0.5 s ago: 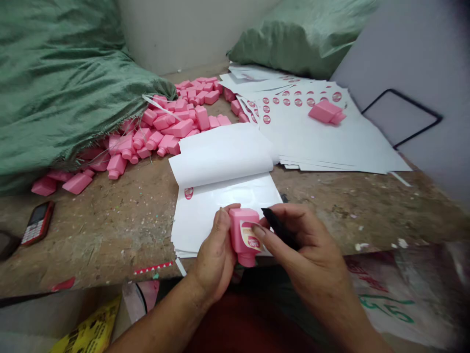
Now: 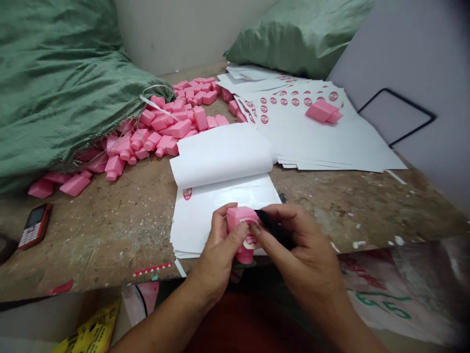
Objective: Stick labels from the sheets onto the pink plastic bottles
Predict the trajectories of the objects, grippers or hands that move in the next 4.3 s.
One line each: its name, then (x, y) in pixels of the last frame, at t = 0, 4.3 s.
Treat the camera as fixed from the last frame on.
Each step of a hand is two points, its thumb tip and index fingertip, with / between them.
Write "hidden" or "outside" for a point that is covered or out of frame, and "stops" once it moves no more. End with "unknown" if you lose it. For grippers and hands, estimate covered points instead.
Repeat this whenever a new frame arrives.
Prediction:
black pen-like tool: (275, 227) (311, 223)
left hand: (245, 218)/(239, 206) (144, 219)/(138, 203)
right hand: (255, 224)/(257, 217) (296, 224)/(290, 216)

